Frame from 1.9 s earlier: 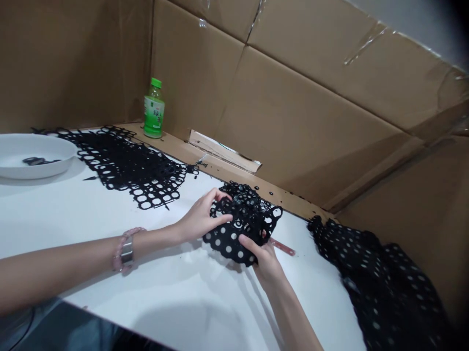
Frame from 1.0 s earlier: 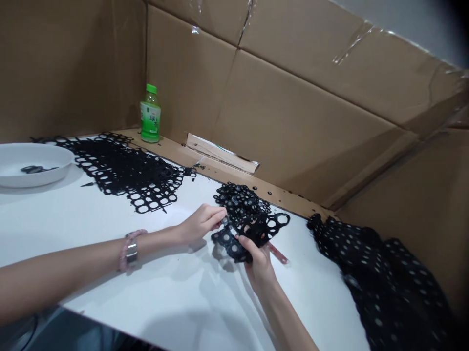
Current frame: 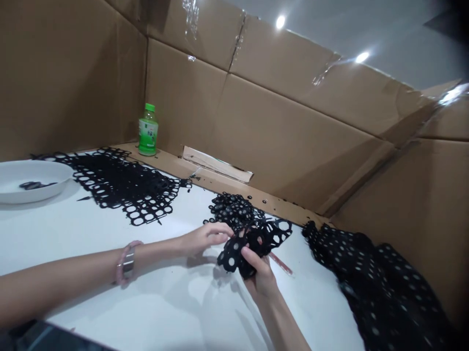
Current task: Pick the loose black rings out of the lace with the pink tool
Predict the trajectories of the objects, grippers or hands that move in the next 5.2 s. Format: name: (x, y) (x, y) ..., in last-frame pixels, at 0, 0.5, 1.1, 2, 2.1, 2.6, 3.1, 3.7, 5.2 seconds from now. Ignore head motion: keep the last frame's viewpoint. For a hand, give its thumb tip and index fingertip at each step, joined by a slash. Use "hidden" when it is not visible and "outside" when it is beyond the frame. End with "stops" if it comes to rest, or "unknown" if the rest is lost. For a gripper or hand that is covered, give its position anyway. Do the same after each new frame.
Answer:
black perforated lace strip: (253, 244) (240, 241) (238, 243) (257, 244) (254, 243) (257, 242) (248, 243) (256, 245) (260, 233)
left hand: (231, 233)/(234, 239) (219, 215)/(212, 221) (216, 218)/(213, 215) (207, 203)/(199, 218) (211, 203)/(204, 214) (233, 221)/(227, 233) (227, 235)/(221, 227) (206, 191)/(202, 201) (249, 227)/(242, 231)
right hand: (243, 247)/(241, 234) (235, 248)/(235, 248) (229, 243)/(231, 234) (246, 245)/(241, 245) (244, 243)/(242, 239) (246, 244)/(245, 226) (233, 248)/(235, 230) (251, 249)/(248, 230) unknown

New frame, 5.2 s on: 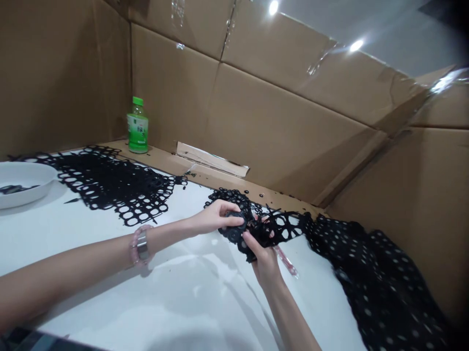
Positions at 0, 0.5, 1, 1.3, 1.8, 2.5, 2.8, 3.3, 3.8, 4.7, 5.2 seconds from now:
black perforated lace strip: (258, 228) (250, 226) (256, 228) (261, 228) (263, 231) (270, 231) (261, 230) (238, 289) (220, 289) (227, 288) (226, 290)
pink pen-like tool: (287, 261) (287, 261) (287, 261) (287, 261) (287, 261) (287, 261) (287, 261) (287, 261) (311, 281) (214, 265) (217, 264)
left hand: (246, 223)/(240, 227) (241, 230)/(239, 220) (243, 229)/(235, 216) (248, 235)/(238, 229) (243, 217)/(238, 224) (239, 195)/(238, 195) (242, 217)/(234, 230) (191, 267)/(171, 272) (171, 280)/(162, 285) (162, 273)/(146, 284) (161, 274)/(144, 283)

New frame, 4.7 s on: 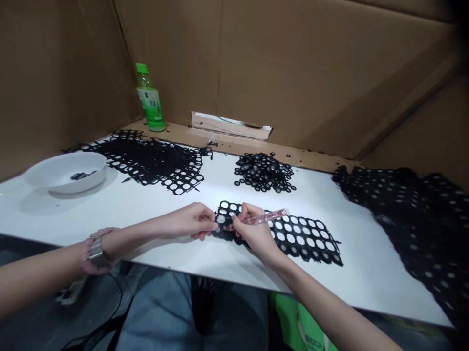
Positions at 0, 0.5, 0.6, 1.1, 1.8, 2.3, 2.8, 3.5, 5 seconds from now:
pink pen-like tool: (261, 218) (263, 217) (275, 216) (286, 223) (282, 225) (281, 227) (288, 226) (291, 227) (303, 228)
left hand: (220, 227)/(209, 235) (220, 227)/(208, 234) (221, 226)/(209, 235) (238, 232)/(229, 232) (240, 235)/(228, 237) (240, 232)/(225, 238) (238, 229)/(221, 239) (245, 234)/(228, 242) (248, 232)/(231, 243)
right hand: (234, 217)/(244, 223) (234, 217)/(247, 225) (244, 212)/(258, 221) (258, 209)/(271, 222) (250, 220)/(264, 230) (247, 224)/(259, 232) (254, 220)/(268, 230) (258, 225)/(272, 231) (274, 215)/(288, 227)

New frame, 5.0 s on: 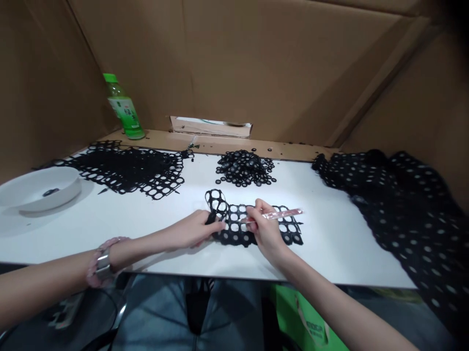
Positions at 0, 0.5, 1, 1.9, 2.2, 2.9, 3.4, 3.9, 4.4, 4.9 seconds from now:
black perforated lace strip: (245, 222) (245, 222) (239, 218) (238, 219) (243, 219) (241, 218) (238, 216) (244, 220) (245, 218) (242, 215)
pink pen-like tool: (274, 215) (275, 218) (268, 219) (272, 217) (277, 218) (275, 219) (269, 230) (288, 217) (289, 219) (281, 220)
left hand: (224, 227)/(208, 239) (224, 230)/(215, 233) (227, 231)/(218, 234) (226, 229)/(218, 232) (236, 232)/(221, 242) (232, 232)/(223, 232) (234, 233)/(224, 235) (234, 228)/(229, 233) (237, 228)/(231, 233) (238, 234)/(228, 238)
right hand: (247, 207)/(261, 217) (244, 210)/(258, 221) (239, 222)/(250, 225) (241, 216)/(254, 224) (249, 217)/(262, 224) (248, 223)/(258, 226) (239, 228)/(250, 234) (261, 209)/(276, 219) (260, 210)/(275, 220) (253, 223)/(264, 226)

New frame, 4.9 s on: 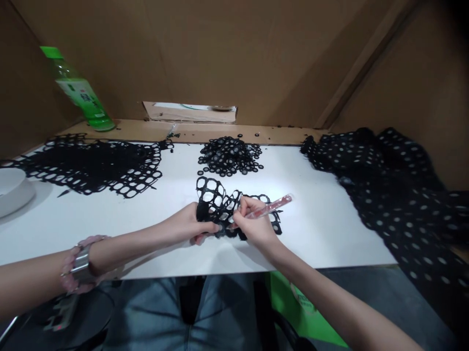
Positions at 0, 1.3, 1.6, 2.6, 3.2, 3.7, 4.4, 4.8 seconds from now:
black perforated lace strip: (224, 208) (229, 208) (228, 208) (237, 207) (238, 205) (236, 205) (236, 207) (232, 203)
pink pen-like tool: (265, 210) (275, 212) (273, 213) (289, 210) (286, 211) (281, 212) (295, 210) (278, 213)
left hand: (220, 228)/(209, 234) (229, 231)/(225, 225) (229, 231)/(226, 223) (233, 224)/(230, 221) (237, 224)/(225, 229) (236, 224)/(226, 231) (229, 218)/(225, 228) (226, 218)/(223, 227)
right hand: (237, 215)/(247, 218) (246, 217)/(257, 220) (244, 217)/(255, 221) (260, 206)/(276, 214) (256, 211)/(268, 217) (252, 214)/(262, 219) (261, 208)/(275, 216) (246, 208)/(258, 218)

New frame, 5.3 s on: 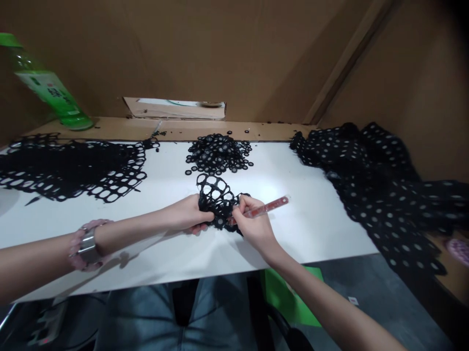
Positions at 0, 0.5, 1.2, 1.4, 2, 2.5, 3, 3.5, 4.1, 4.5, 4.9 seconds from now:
black perforated lace strip: (220, 202) (219, 204) (216, 203) (219, 207) (222, 207) (222, 207) (218, 207) (220, 205) (174, 202) (193, 220) (185, 238)
pink pen-like tool: (261, 210) (261, 208) (256, 215) (269, 210) (267, 209) (265, 207) (259, 213) (271, 218) (275, 231) (278, 192) (177, 205)
left hand: (211, 219)/(204, 224) (218, 222)/(214, 226) (216, 223)/(211, 228) (213, 219)/(209, 228) (217, 225)/(209, 228) (223, 228)/(226, 218) (220, 227)/(224, 219) (218, 225)/(216, 225) (195, 209)/(187, 225) (199, 299)/(211, 250) (156, 187)/(162, 193)
right hand: (235, 210)/(244, 216) (234, 209)/(244, 216) (230, 216)/(239, 221) (236, 208)/(248, 217) (237, 214)/(247, 218) (234, 212)/(247, 218) (230, 220)/(243, 223) (234, 216)/(247, 224) (249, 196)/(242, 208) (228, 161)/(255, 166) (162, 197)/(161, 185)

